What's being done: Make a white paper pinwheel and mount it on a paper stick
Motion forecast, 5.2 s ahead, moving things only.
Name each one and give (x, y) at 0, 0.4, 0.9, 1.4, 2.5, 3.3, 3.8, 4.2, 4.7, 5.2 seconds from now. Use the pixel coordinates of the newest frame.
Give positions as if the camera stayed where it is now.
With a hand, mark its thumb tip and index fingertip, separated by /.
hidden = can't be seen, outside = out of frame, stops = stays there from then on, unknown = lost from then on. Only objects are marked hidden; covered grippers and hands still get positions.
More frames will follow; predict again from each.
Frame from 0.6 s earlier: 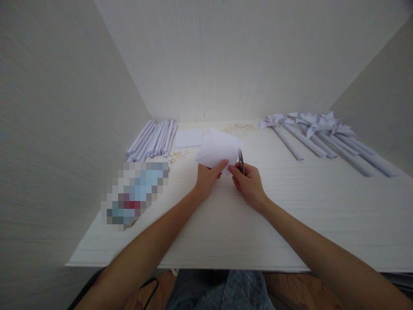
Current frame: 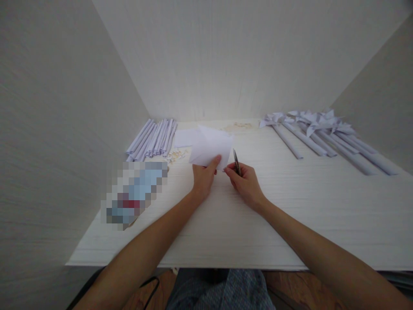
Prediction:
white paper square: (211, 147) (206, 147) (211, 147) (215, 147) (218, 149) (220, 148) (200, 148) stops
small metal thread snips: (237, 163) (240, 161) (239, 163) (241, 162) (240, 162) (241, 161) (230, 168) (222, 175) stops
left hand: (220, 154)/(215, 158) (218, 152)/(213, 156) (221, 155)/(216, 159) (224, 158)/(219, 162) (227, 159)/(223, 163) (228, 159)/(224, 163) (212, 151)/(212, 156) stops
right hand: (224, 168)/(226, 175) (226, 166)/(226, 171) (222, 169)/(225, 171) (223, 168)/(227, 172) (224, 168)/(234, 174) (224, 168)/(235, 175) (227, 163)/(221, 171) (217, 170)/(219, 181) (217, 169)/(222, 181) (217, 169)/(222, 181)

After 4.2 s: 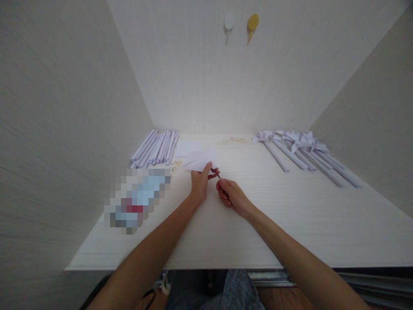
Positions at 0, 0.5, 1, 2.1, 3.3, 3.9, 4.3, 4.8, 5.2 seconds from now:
white paper square: (201, 160) (202, 160) (202, 160) (216, 164) (214, 158) (206, 158) (209, 159) stops
small metal thread snips: (221, 183) (222, 182) (222, 181) (234, 173) stops
left hand: (212, 162)/(211, 164) (214, 162)/(213, 166) (214, 163)/(213, 166) (214, 162)/(213, 162) (222, 168)/(218, 165) (215, 164)/(212, 163) (218, 165)/(215, 165) stops
right hand: (217, 178)/(218, 189) (217, 177)/(220, 188) (217, 178)/(221, 189) (222, 176)/(230, 180) (222, 175)/(226, 182) (221, 176)/(222, 182) stops

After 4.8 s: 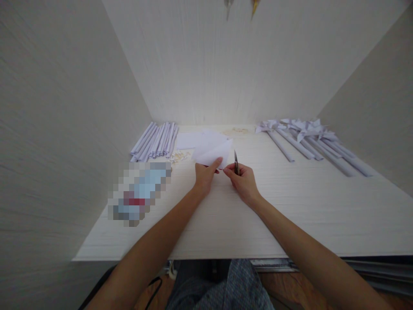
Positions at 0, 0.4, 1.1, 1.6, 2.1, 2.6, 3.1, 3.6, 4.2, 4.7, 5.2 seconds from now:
white paper square: (213, 150) (214, 149) (215, 150) (215, 150) (216, 150) (216, 149) (210, 148) (200, 148) stops
small metal thread snips: (237, 164) (237, 163) (238, 161) (238, 162) (238, 162) (238, 162) (236, 162) (225, 172) stops
left hand: (222, 158)/(218, 157) (223, 158)/(219, 157) (226, 159)/(222, 157) (226, 159)/(222, 158) (227, 160)/(222, 160) (226, 161)/(222, 160) (221, 157)/(217, 157) (212, 152)/(212, 155) stops
right hand: (223, 169)/(225, 173) (223, 168)/(225, 172) (225, 165)/(228, 172) (224, 167)/(228, 171) (224, 168)/(230, 173) (224, 168)/(230, 173) (225, 165)/(226, 169) (220, 169)/(218, 177) stops

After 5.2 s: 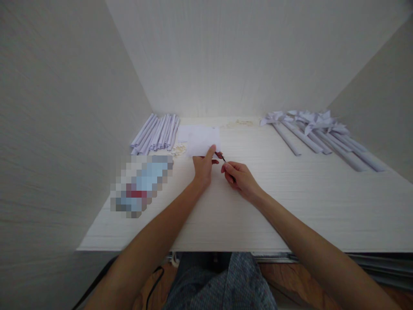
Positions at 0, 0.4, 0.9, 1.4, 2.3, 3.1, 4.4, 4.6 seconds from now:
white paper square: (203, 141) (201, 140) (215, 147) (217, 147) (216, 146) (214, 144) stops
small metal thread snips: (227, 165) (226, 167) (250, 150) (229, 119) (222, 129) stops
wooden toothpick: hidden hidden hidden hidden hidden (251, 104) (229, 160) (229, 160)
left hand: (216, 145)/(214, 148) (213, 145)/(213, 148) (227, 155)/(227, 160) (226, 156)/(227, 161) (225, 154)/(227, 159) (225, 153)/(225, 158) stops
right hand: (222, 164)/(222, 173) (223, 164)/(220, 170) (248, 147)/(248, 150) (229, 123)/(229, 124) (221, 132)/(223, 130) (239, 104)/(242, 107) (228, 157)/(227, 165) (227, 157)/(227, 165)

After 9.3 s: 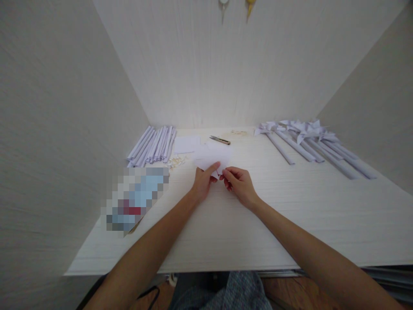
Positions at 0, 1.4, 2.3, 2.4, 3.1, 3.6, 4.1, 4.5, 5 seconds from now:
white paper square: (212, 159) (210, 160) (211, 160) (212, 160) (213, 159) (218, 156) (218, 153) (219, 157) (216, 156)
wooden toothpick: (221, 176) (222, 176) (231, 173) (230, 174) (231, 174) hidden hidden hidden hidden
right hand: (221, 170)/(220, 179) (220, 172)/(221, 179) (215, 176)/(224, 181) (216, 176)/(225, 181) (216, 177)/(223, 180) (216, 176)/(218, 179) (226, 166)/(232, 171) (232, 162)/(239, 172) (220, 171)/(223, 179)

